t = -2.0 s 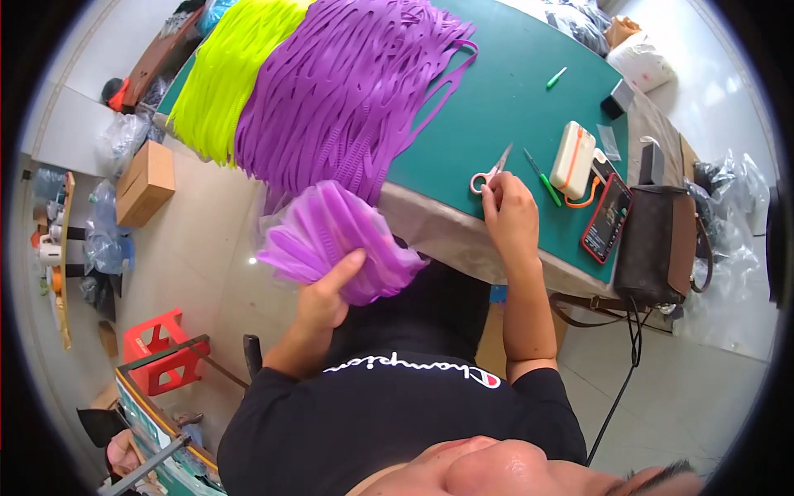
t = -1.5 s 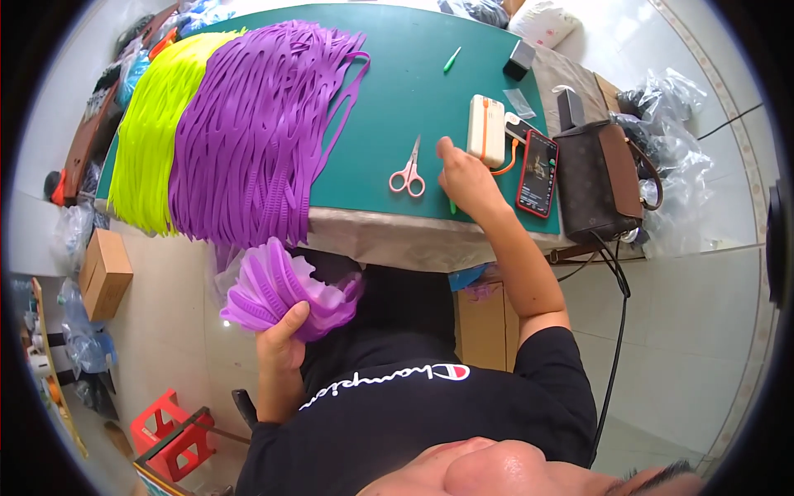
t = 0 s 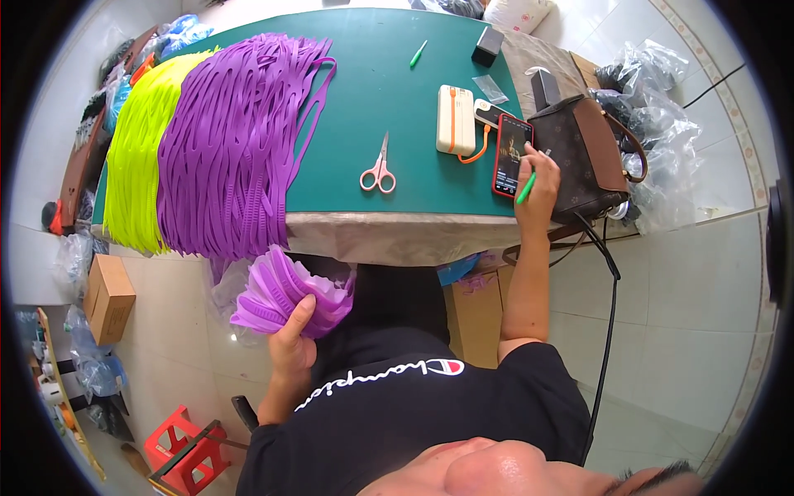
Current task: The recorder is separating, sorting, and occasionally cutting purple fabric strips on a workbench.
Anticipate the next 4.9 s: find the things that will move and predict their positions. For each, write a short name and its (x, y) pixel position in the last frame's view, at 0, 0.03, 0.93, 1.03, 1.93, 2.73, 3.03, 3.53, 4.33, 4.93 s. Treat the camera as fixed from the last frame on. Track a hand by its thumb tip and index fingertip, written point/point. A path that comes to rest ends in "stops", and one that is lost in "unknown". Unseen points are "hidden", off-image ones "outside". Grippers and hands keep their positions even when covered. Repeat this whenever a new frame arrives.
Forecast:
bundle of purple strips: (292, 294) (292, 294) (285, 302) (283, 303) (310, 300) (285, 298) (285, 297) (291, 297) (312, 289) (307, 291)
green-handled pick tool: (530, 182) (532, 186) (288, 315) (285, 317) (430, 306) (296, 368) (299, 371) (311, 344) (313, 326) (287, 358)
left hand: (308, 300)/(289, 273) (308, 301)/(289, 273) (320, 297)/(302, 275) (318, 298)/(301, 278) (318, 290)/(308, 274) (314, 286)/(308, 280) (314, 285)/(305, 279) (320, 286)/(312, 280) (342, 293)/(334, 273) (321, 286)/(323, 271)
right hand: (517, 161)/(520, 159) (520, 163)/(521, 160) (345, 282)/(346, 278) (343, 285)/(344, 280) (472, 213)/(485, 206) (346, 308)/(345, 298) (344, 311)/(341, 301) (358, 296)/(360, 287) (357, 279)/(387, 276) (369, 292)/(359, 274)

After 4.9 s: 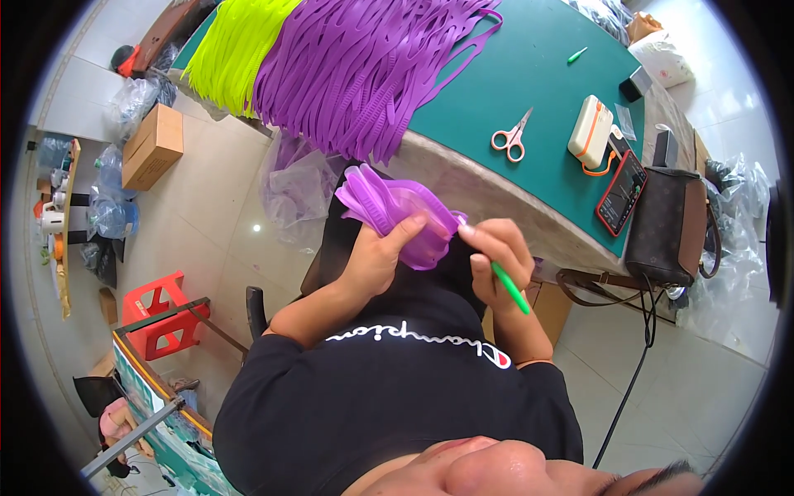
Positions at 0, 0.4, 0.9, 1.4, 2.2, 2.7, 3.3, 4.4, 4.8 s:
bundle of purple strips: (399, 213) (395, 215) (388, 215) (387, 216) (394, 215) (384, 211) (395, 211) (384, 214) (383, 215)
green-handled pick tool: (502, 277) (489, 280) (479, 281) (468, 286) (500, 225) (492, 248) (499, 254) (459, 287) (457, 279)
left hand: (419, 215)/(424, 201) (426, 222)/(424, 203) (411, 210)/(416, 201) (410, 210)/(413, 202) (424, 236)/(419, 208) (421, 245)/(413, 218) (415, 215)/(413, 200) (419, 219)/(415, 212) (421, 222)/(417, 217)
right hand: (475, 244)/(474, 222) (457, 255)/(462, 244) (441, 254)/(450, 245) (437, 252)/(443, 244) (446, 229)/(470, 225) (441, 242)/(466, 246) (456, 246)/(476, 246) (412, 262)/(439, 256) (418, 244)/(442, 252)

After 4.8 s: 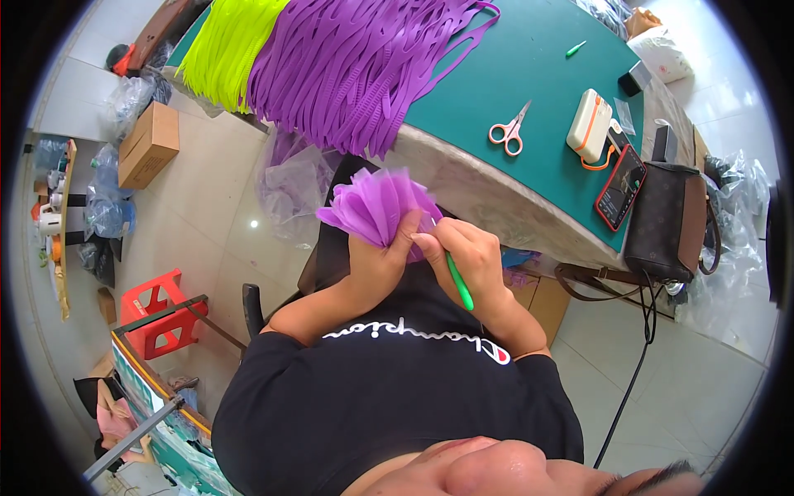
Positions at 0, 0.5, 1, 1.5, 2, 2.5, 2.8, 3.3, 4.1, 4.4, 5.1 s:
bundle of purple strips: (380, 210) (388, 208) (393, 206) (389, 209) (384, 207) (386, 214) (393, 211) (396, 205) (348, 225) (296, 245) (354, 192)
green-handled pick tool: (455, 275) (475, 236) (473, 232) (471, 284) (456, 286) (459, 273) (480, 229) (498, 266) hidden hidden (654, 147)
left hand: (418, 217)/(415, 211) (422, 216)/(419, 207) (422, 214)/(422, 208) (420, 215)/(421, 215) (415, 213)/(415, 218) (418, 218)/(419, 220) (418, 215)/(424, 215) (412, 205)/(414, 196) (311, 168)/(325, 170) (197, 214)/(204, 220) (357, 197)/(374, 154)
right hand: (415, 240)/(440, 247) (444, 214)/(449, 218) (438, 220)/(442, 223) (434, 259)/(449, 250) (409, 264)/(439, 260) (421, 241)/(445, 253) (454, 212)/(459, 221) (464, 274)/(468, 265) (678, 251)/(661, 249) (716, 190)/(709, 188) (653, 65)/(599, 39)

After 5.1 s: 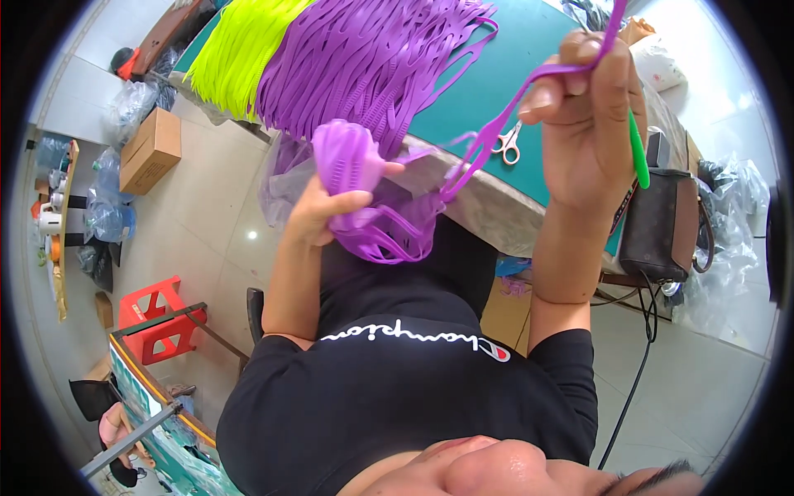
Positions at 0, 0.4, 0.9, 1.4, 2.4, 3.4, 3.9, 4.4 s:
bundle of purple strips: (366, 192) (405, 200) (398, 208) (406, 218) (413, 221) (399, 228) (394, 227) (386, 223)
green-handled pick tool: (636, 144) (550, 104) (457, 143) (494, 237) (495, 204) (493, 259) (486, 251) (461, 276)
left hand: (365, 201)/(380, 162) (435, 220)/(432, 194) (420, 215)/(420, 197) (429, 219)/(433, 201) (427, 219)/(439, 213) (424, 227)/(423, 214) (420, 221)/(417, 213) (416, 224)/(414, 213)
right hand: (634, 72)/(586, 52) (458, 21)/(442, 26) (414, 122)/(398, 113) (475, 223)/(463, 208) (452, 180)/(461, 183) (467, 238)/(455, 227) (454, 241)/(448, 233) (445, 234)/(446, 224)

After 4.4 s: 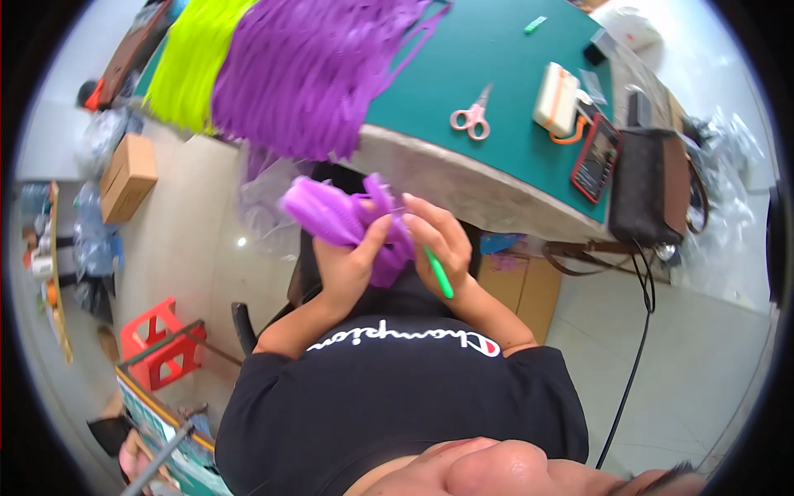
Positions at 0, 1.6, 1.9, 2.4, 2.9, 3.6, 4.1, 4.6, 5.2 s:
bundle of purple strips: (350, 221) (321, 222) (331, 219) (371, 225) (389, 229) (378, 220) (376, 221) (375, 220) (386, 223)
green-handled pick tool: (434, 265) (475, 204) (448, 229) (468, 236) (450, 218) (462, 246) (455, 242) (478, 262) (469, 249)
left hand: (380, 217)/(377, 205) (333, 217)/(332, 215) (309, 190)/(334, 183) (391, 235)/(385, 206) (399, 231)/(403, 208) (392, 218)/(392, 203) (390, 219)/(389, 203) (383, 212)/(381, 207) (396, 229)/(400, 212)
right hand: (412, 223)/(411, 214) (442, 196)/(433, 190) (405, 234)/(412, 222) (424, 224)/(440, 213) (410, 220)/(415, 199) (425, 224)/(421, 218) (418, 226)/(424, 221) (455, 222)/(464, 214) (432, 219)/(443, 211)

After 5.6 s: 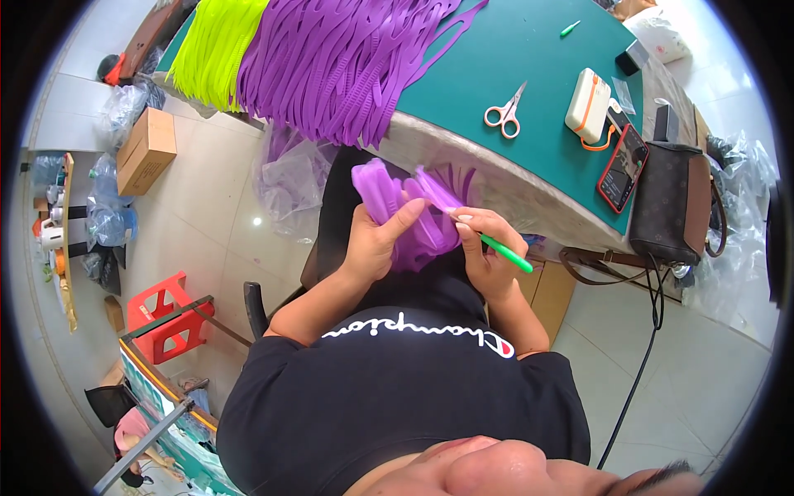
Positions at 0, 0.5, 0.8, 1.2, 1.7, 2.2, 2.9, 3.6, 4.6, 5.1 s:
bundle of purple strips: (407, 213) (403, 215) (404, 221) (414, 221) (416, 224) stops
small pink scissors: (507, 112) (509, 107) (526, 141) (489, 248) (469, 263) (464, 260) stops
green-handled pick tool: (495, 246) (508, 101) (530, 133) (509, 254) (490, 255) stops
left hand: (419, 205)/(422, 200) (417, 219)/(417, 202) (422, 224)/(422, 204) (433, 225)/(435, 206) (437, 230)/(441, 207) (439, 237)/(444, 211) (442, 245)/(448, 215) (438, 240)/(436, 218) (439, 247)/(439, 226) (440, 250)/(437, 228)
right hand: (461, 226)/(468, 222) (503, 110)/(518, 112) (533, 156)/(539, 144) (493, 280)/(479, 265) (472, 294)/(456, 282) (462, 294)/(452, 274) stops

